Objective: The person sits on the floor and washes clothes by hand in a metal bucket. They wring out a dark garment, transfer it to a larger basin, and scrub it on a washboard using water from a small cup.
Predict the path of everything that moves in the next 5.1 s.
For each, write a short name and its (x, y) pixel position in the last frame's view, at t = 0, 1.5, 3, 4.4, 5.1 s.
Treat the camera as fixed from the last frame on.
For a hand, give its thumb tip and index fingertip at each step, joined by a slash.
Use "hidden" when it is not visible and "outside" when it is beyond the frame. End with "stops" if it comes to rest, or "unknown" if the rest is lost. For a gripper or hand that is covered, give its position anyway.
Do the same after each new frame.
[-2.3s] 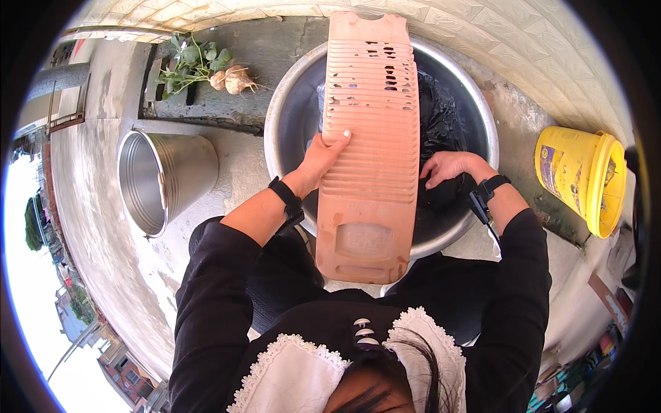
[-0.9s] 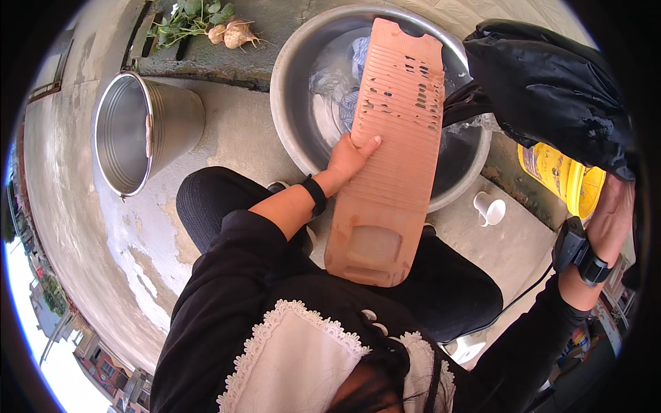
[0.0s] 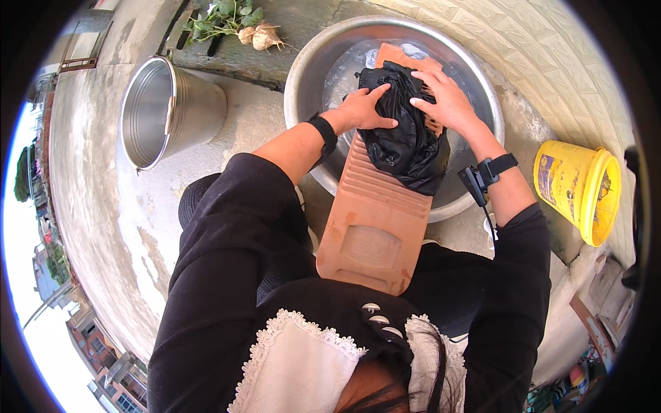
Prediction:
black pants: (405, 129) (381, 63) hidden (379, 186) (390, 202)
left hand: (397, 125)/(382, 83) (226, 58)/(250, 4) unknown
right hand: (415, 98)/(415, 73) (511, 61)/(499, 40) unknown

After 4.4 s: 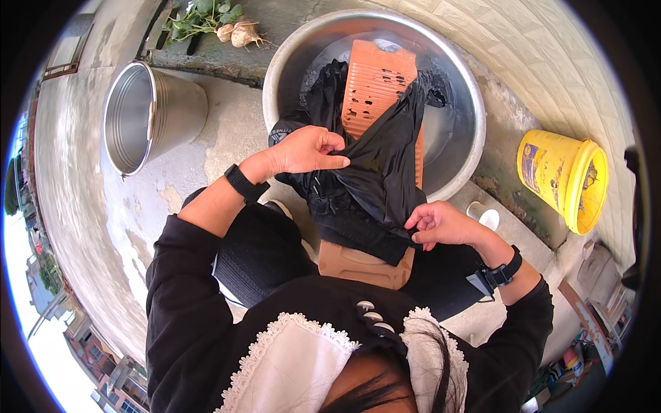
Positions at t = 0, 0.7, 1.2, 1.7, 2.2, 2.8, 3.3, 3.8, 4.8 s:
black pants: (362, 181) (372, 196) (366, 184) (361, 186) (364, 184) (355, 186) (355, 189) (350, 177) (344, 177)
left hand: (342, 165)/(322, 155) (347, 199)/(345, 191) (361, 234)/(334, 218) (351, 239)/(327, 230) (349, 230)/(356, 217) (342, 235)/(349, 233) (314, 179)/(325, 156) (265, 105)/(275, 110) (297, 120)/(301, 114)
right hand: (414, 240)/(409, 229) (443, 97)/(443, 95) (427, 120)/(428, 115) (469, 91)/(471, 94) (489, 76)/(489, 73) (430, 105)/(426, 100) (448, 92)/(451, 95) (461, 77)/(463, 85) (465, 75)/(467, 82)

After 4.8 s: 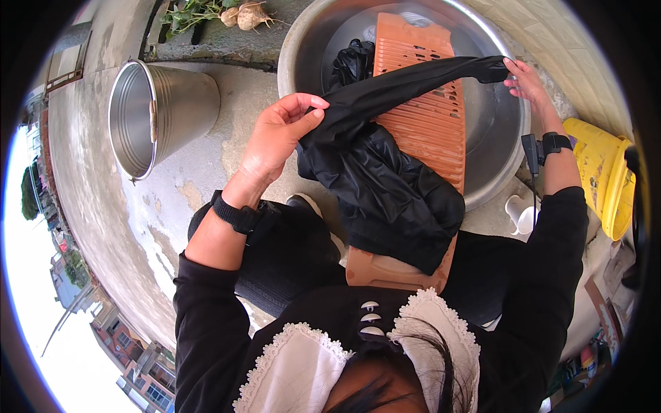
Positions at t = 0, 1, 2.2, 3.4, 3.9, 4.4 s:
black pants: (377, 170) (407, 157) (414, 161) (417, 152) (409, 159) (416, 158)
white plastic cup: (521, 215) (521, 215) (526, 195) (519, 190) (550, 182) (470, 207)
left hand: (318, 108)/(324, 101) (389, 175)/(398, 131) (380, 179)/(397, 141) (391, 187)/(427, 172) (400, 187)/(424, 175) (397, 191)/(419, 176)
right hand: (504, 55)/(505, 62) (483, 105)/(490, 108) (499, 195)/(498, 181) (494, 196)/(496, 192) (547, 196)/(549, 187) (506, 225)/(500, 219)

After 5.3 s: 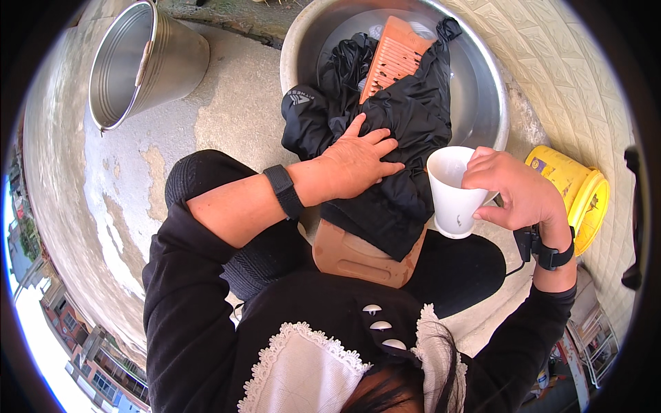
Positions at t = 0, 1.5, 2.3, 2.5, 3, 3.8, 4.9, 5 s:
black pants: hidden (400, 140) (395, 148) (397, 152) (399, 146) (384, 132) (375, 157) (378, 161)
white plastic cup: (455, 191) (453, 175) (511, 173) (512, 203) (482, 212) stops
right hand: (482, 217)/(468, 198) (482, 194)/(471, 170) (499, 201)/(500, 193) (497, 220)/(500, 212) (473, 230)/(479, 226) (440, 60)/(445, 63) (406, 109)/(414, 93) (405, 111)/(413, 95)

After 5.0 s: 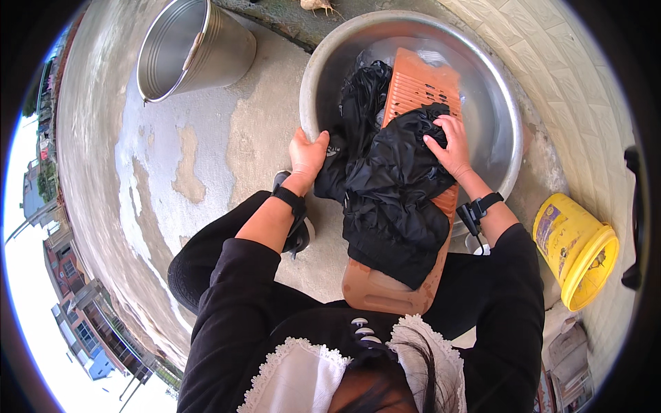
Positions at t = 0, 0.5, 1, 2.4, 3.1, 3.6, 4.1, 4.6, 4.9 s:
black pants: (393, 181) (372, 198) (362, 197) (351, 205) (357, 189) (357, 190) (360, 192) (354, 172) (349, 178)
large metal basin: (411, 124) (398, 127) (401, 124) (377, 145) stops
left hand: (324, 132)/(314, 130) (313, 161)/(302, 158) (314, 159)/(304, 154) (352, 232)/(351, 207) (346, 217)/(345, 208) (347, 216)/(343, 208) (347, 213)/(343, 205) (360, 224)/(362, 209) (381, 232)/(386, 209)
right hand: (426, 137)/(436, 124) (401, 148)/(410, 133) (395, 152)/(404, 137) (373, 178)/(380, 169) (399, 130)/(404, 130) (396, 126)/(403, 128) (412, 134)/(415, 122) (416, 117)/(432, 118) (397, 112)/(413, 111)

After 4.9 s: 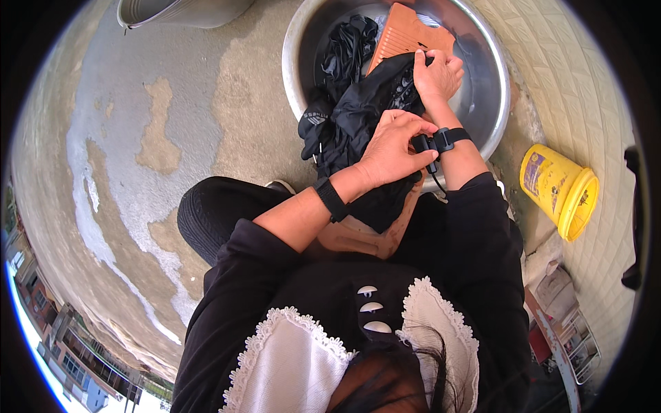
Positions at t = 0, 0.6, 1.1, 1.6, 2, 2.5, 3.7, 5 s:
black pants: (362, 119) (362, 123) (359, 121) (365, 124) (366, 120) (367, 129) (382, 116) (387, 119)
left hand: (431, 157)/(433, 135) (442, 176)/(444, 169) (430, 147)/(433, 145) (391, 166)/(390, 139) (391, 168)/(393, 145) (397, 163)/(400, 138) (398, 173)/(407, 151) (400, 163)/(384, 119)
right hand: (418, 52)/(429, 54) (397, 62)/(408, 59) (405, 44)/(407, 43) (381, 121)/(384, 118) (384, 113)/(391, 113) (410, 105)/(403, 90) (411, 41)/(413, 30) (426, 67)/(426, 58)

